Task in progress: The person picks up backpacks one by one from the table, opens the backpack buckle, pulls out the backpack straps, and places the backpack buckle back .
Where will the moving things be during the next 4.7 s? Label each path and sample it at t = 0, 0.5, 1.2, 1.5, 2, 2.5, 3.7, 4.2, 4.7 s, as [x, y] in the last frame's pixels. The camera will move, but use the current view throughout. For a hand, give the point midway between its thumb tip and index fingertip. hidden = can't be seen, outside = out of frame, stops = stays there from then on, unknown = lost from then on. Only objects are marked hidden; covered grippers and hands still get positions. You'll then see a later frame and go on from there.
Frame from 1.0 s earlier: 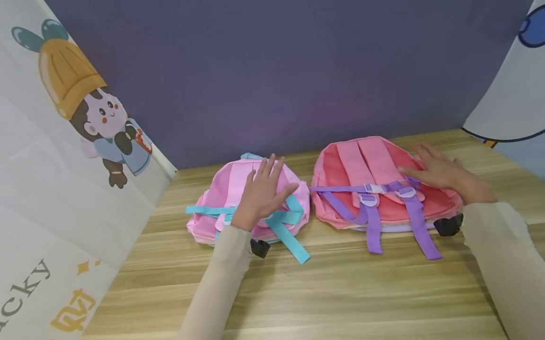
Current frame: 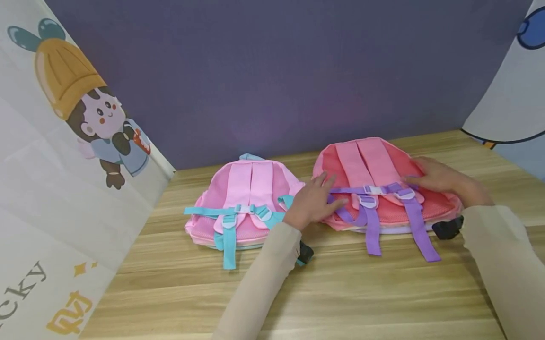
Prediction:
coral backpack with purple straps: [381, 186] [375, 187] [360, 182] [351, 183] [332, 187] [318, 193] [310, 194] stops
light pink backpack with teal straps: [248, 203] [248, 203] [240, 200] [232, 201] [215, 205] [199, 210] [192, 210] stops
left hand: [345, 188] [342, 199] [328, 195] [319, 196] [301, 200] [283, 205] [287, 197] [298, 194] [301, 201]
right hand: [409, 172] [404, 175] [388, 170] [380, 172] [364, 177] [348, 185] [336, 180] [314, 184] [307, 202]

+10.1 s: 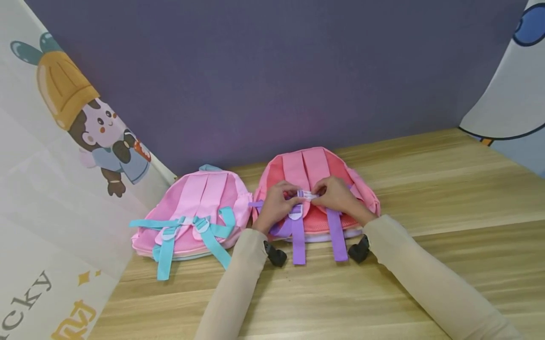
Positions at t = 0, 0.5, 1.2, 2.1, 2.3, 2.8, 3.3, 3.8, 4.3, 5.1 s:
left hand: [306, 196] [307, 196] [306, 195] [300, 205] stops
right hand: [315, 199] [312, 198] [307, 198] [305, 204] stops

